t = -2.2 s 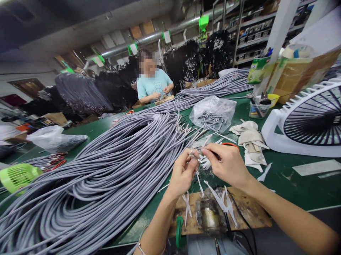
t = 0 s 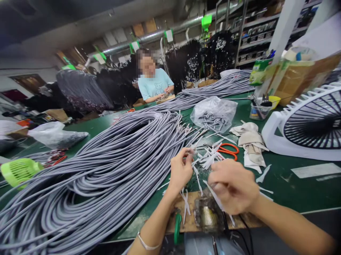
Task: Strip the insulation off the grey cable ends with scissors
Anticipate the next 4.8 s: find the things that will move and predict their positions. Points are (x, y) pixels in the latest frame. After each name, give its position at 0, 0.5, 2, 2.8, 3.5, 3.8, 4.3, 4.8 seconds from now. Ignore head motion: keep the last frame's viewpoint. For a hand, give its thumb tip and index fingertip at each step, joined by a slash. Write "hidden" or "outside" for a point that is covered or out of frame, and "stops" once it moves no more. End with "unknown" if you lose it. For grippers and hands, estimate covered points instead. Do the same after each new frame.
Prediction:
grey cable: (190, 153) (196, 153) (195, 158) (193, 151) (192, 151) (193, 149) (187, 151) (188, 154)
thin dark pick tool: hidden (210, 156) (221, 149) (222, 147) (212, 153) (214, 143) (227, 145) (221, 155)
left hand: (195, 155)/(197, 154) (202, 158)/(199, 150) (196, 150)/(198, 160) (197, 153)/(194, 151) (194, 151)/(194, 153) (194, 152)/(198, 157) (189, 155)/(191, 151) (192, 158)/(189, 148)
right hand: (211, 173)/(209, 179) (205, 154)/(200, 150) (201, 156)/(204, 141) (202, 154)/(207, 143) (196, 154)/(199, 146) (202, 145)/(203, 149) (211, 143)/(211, 144) (207, 150)/(210, 151)

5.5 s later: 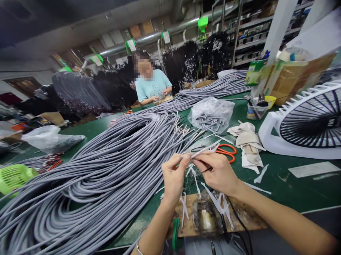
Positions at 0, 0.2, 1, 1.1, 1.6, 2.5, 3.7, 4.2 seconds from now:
grey cable: (188, 157) (175, 156) (184, 153) (184, 152) (190, 156) (189, 155) (193, 165) (195, 168)
thin dark pick tool: (207, 169) (204, 173) (207, 162) (213, 153) (211, 157) hidden (215, 155) (214, 154)
left hand: (189, 156)/(193, 155) (172, 149)/(177, 152) (186, 157)/(187, 152) (186, 155)/(186, 151) (190, 157)/(194, 152) (191, 158)/(194, 155) (193, 164)/(201, 160) (195, 167)/(202, 162)
right hand: (196, 160)/(190, 164) (195, 167)/(193, 174) (203, 161)/(203, 165) (209, 151)/(207, 146) (197, 153)/(195, 158) (205, 144)/(205, 153) (199, 151)/(211, 163) (198, 150)/(211, 161)

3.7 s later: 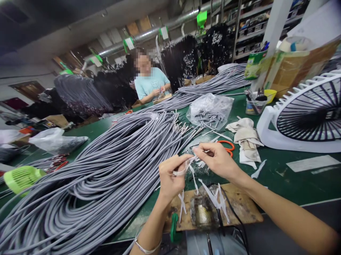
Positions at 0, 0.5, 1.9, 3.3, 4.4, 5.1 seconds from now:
orange-handled scissors: (224, 147) (224, 147) (224, 147) (224, 147) (224, 147) (217, 149)
grey cable: (188, 163) (189, 166) (186, 159) (194, 170) (192, 157) (186, 155)
thin dark pick tool: (209, 152) (208, 152) (210, 141) (206, 145) (197, 147) hidden
left hand: (187, 162)/(195, 158) (189, 165)/(196, 159) (189, 159)/(193, 156) (199, 166)/(200, 177) (192, 159)/(198, 162) (190, 158)/(190, 150)
right hand: (192, 149)/(205, 160) (192, 148)/(205, 159) (199, 144)/(198, 143) (197, 149)/(200, 153) (198, 151)/(197, 155) (216, 150)/(217, 154)

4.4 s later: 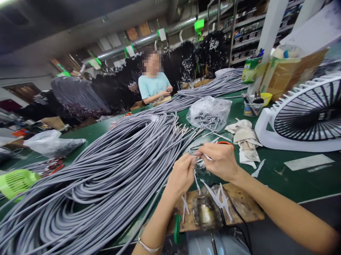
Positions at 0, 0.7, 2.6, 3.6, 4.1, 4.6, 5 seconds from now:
orange-handled scissors: (224, 145) (218, 149) (228, 134) (199, 147) (197, 160) (198, 166) (208, 149)
grey cable: (194, 157) (189, 156) (181, 171) (172, 155) (169, 155) (171, 159) (180, 155)
left hand: (195, 159)/(200, 162) (193, 158)/(192, 150) (180, 159)/(187, 163) (173, 150)/(178, 151) (176, 157)/(175, 160) (179, 158)/(176, 159) (184, 150)/(183, 153)
right hand: (200, 151)/(199, 155) (217, 150)/(218, 154) (209, 128)/(214, 141) (184, 151)/(194, 150) (189, 160)/(197, 160) (194, 162)/(199, 165) (208, 147)/(213, 148)

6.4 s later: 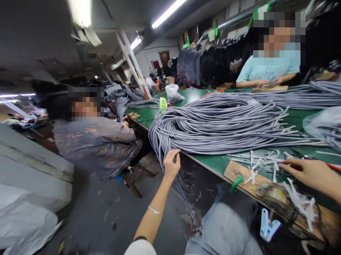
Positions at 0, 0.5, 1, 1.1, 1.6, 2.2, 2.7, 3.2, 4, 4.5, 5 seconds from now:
grey cable: hidden hidden hidden (256, 149) (239, 149) (294, 150) (308, 146) (296, 141) (299, 145) (297, 147) (288, 139)
thin dark pick tool: hidden hidden hidden hidden hidden hidden outside (334, 159) (330, 163) hidden hidden
left hand: (180, 154)/(182, 149) (178, 144)/(177, 143) (244, 157)/(243, 152) (261, 150)/(259, 149) (245, 151)/(242, 153) (297, 155)/(295, 153) (309, 149)/(312, 151) (297, 144)/(297, 140) (299, 147)/(302, 144) (298, 148)/(304, 150) (289, 140)/(290, 141)
right hand: (281, 170)/(280, 166) (322, 165)/(318, 166) (301, 175)/(300, 173) (296, 179)/(294, 171) (309, 169)/(306, 167) (318, 136)/(302, 144) (328, 135)/(317, 145) (320, 145)/(308, 151) (310, 149)/(303, 154) (308, 150)/(301, 154) (308, 154)/(300, 159)

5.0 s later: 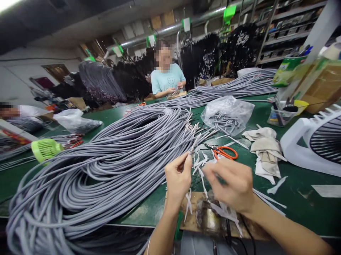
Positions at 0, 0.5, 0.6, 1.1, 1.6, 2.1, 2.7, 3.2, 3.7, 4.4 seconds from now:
grey cable: (191, 153) (197, 156) (197, 156) (194, 156) (196, 157) (198, 161) (190, 162) (194, 157) (199, 157) (194, 155)
left hand: (190, 155)/(193, 153) (197, 162)/(199, 157) (197, 162)/(199, 157) (195, 160)/(197, 157) (195, 163)/(198, 158) (198, 166)/(200, 158) (193, 161)/(196, 160) (193, 158)/(199, 160) (200, 164)/(199, 155) (192, 158)/(196, 156)
right hand: (204, 173)/(203, 178) (206, 159)/(205, 162) (205, 160)/(205, 163) (202, 176)/(201, 178) (204, 160)/(205, 162) (204, 161)/(206, 167) (192, 185)/(192, 186) (204, 158)/(203, 162) (204, 157)/(205, 166) (206, 157)/(206, 161)

